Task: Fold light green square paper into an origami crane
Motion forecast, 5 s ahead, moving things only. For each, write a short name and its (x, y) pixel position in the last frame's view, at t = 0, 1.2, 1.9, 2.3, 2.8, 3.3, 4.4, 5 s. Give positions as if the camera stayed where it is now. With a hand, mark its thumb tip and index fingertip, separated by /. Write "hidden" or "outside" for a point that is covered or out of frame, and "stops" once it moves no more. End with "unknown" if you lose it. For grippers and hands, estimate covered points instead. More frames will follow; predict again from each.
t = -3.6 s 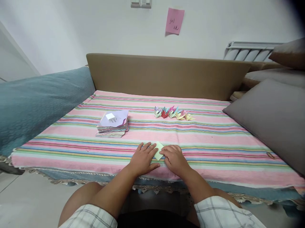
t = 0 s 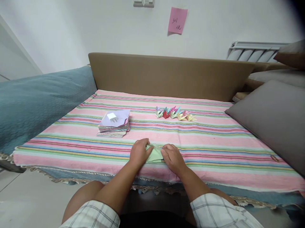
left hand: (151, 147)/(150, 145) (149, 155)/(151, 154) (151, 158)/(152, 156) (152, 158)/(154, 155) (156, 171)/(156, 153) (156, 170)/(153, 157) stops
right hand: (161, 150)/(160, 155) (158, 157)/(155, 151) (157, 157)/(155, 153) (157, 156)/(155, 153) (158, 156)/(156, 153) (158, 156)/(155, 153) (159, 157)/(157, 155) (158, 157)/(155, 152)

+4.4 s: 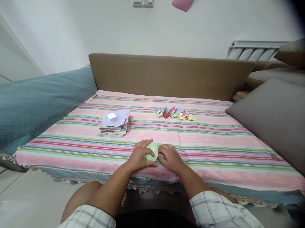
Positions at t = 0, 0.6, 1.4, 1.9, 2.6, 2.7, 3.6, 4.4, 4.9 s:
light green origami paper: (152, 152) (152, 153) (152, 152) (152, 153) (155, 151) (155, 150) (159, 150) (157, 151) (154, 152)
left hand: (156, 167)/(154, 158) (156, 168)/(154, 158) (155, 163)/(155, 157) (156, 167)/(155, 154) (158, 163)/(157, 152) (158, 162)/(156, 151) (161, 158)/(159, 154) (157, 156)/(155, 157) (150, 158)/(149, 156)
right hand: (158, 156)/(156, 154) (158, 156)/(155, 151) (158, 156)/(155, 151) (158, 156)/(155, 151) (161, 153)/(160, 153) (161, 152)/(160, 152) (164, 148)/(162, 144) (161, 157)/(159, 154) (160, 154)/(160, 157)

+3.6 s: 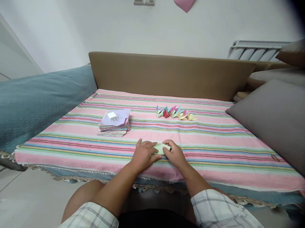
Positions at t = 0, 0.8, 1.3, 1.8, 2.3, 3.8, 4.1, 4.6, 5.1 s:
light green origami paper: (159, 149) (157, 151) (155, 152) (153, 153) (153, 154) (153, 154) (154, 152) (157, 153) (159, 153)
left hand: (161, 158)/(160, 154) (158, 156)/(155, 157) (150, 157)/(150, 156) (150, 151)/(144, 155) (150, 150)/(150, 146) (150, 149)/(152, 149) (155, 155)/(158, 149) (156, 156)/(159, 150) (157, 156)/(160, 151)
right hand: (165, 148)/(163, 144) (161, 157)/(159, 154) (161, 153)/(160, 157) (159, 152)/(159, 156) (158, 153)/(159, 155) (158, 153)/(158, 156) (158, 153)/(158, 156) (165, 151)/(164, 153) (165, 151)/(164, 148)

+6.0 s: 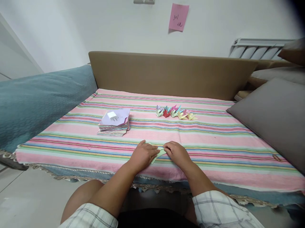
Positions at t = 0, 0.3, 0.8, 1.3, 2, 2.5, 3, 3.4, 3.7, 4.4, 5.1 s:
light green origami paper: (159, 152) (159, 152) (158, 152) (156, 152) (156, 151) (156, 152) (155, 152) (155, 152) (155, 152) (152, 154) (150, 154)
left hand: (157, 155)/(161, 153) (157, 156)/(160, 154) (155, 160)/(160, 156) (153, 161)/(158, 153) (153, 162)/(156, 157) (156, 155)/(154, 158) (153, 156)/(151, 157) (153, 156)/(150, 158) (153, 156)/(150, 158) (148, 158)/(148, 156) (143, 158)/(145, 156)
right hand: (166, 148)/(163, 148) (167, 151)/(161, 151) (163, 155)/(159, 154) (161, 154)/(156, 148) (160, 159)/(157, 159) (159, 154)/(159, 158) (157, 154)/(160, 157) (158, 155)/(160, 156) (158, 155)/(160, 155) (158, 155)/(156, 155) (156, 157)/(156, 156)

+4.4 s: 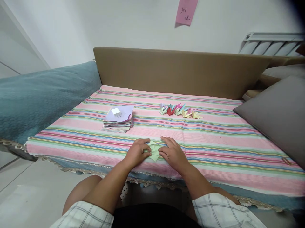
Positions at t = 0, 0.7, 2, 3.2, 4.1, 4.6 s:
left hand: (150, 155)/(151, 153) (146, 155)/(148, 152) (147, 153)/(144, 151) (150, 148)/(153, 144) (152, 149)/(158, 147) (151, 149)/(156, 142)

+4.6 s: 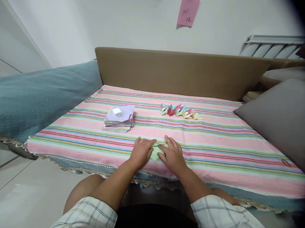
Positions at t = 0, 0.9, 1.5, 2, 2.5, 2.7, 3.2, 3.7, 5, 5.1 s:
left hand: (152, 149)/(157, 142) (155, 153)/(159, 150) (156, 153)/(161, 149) (158, 155)/(162, 154) (159, 157)/(162, 155) (165, 169)/(169, 159) unknown
right hand: (159, 152)/(159, 147) (160, 152)/(163, 149) (169, 149)/(168, 151) (169, 151)/(169, 152) (169, 151)/(169, 152) (169, 151)/(169, 152) (170, 149)/(170, 151) (172, 150)/(171, 149) (172, 160)/(164, 156) (171, 159)/(162, 155)

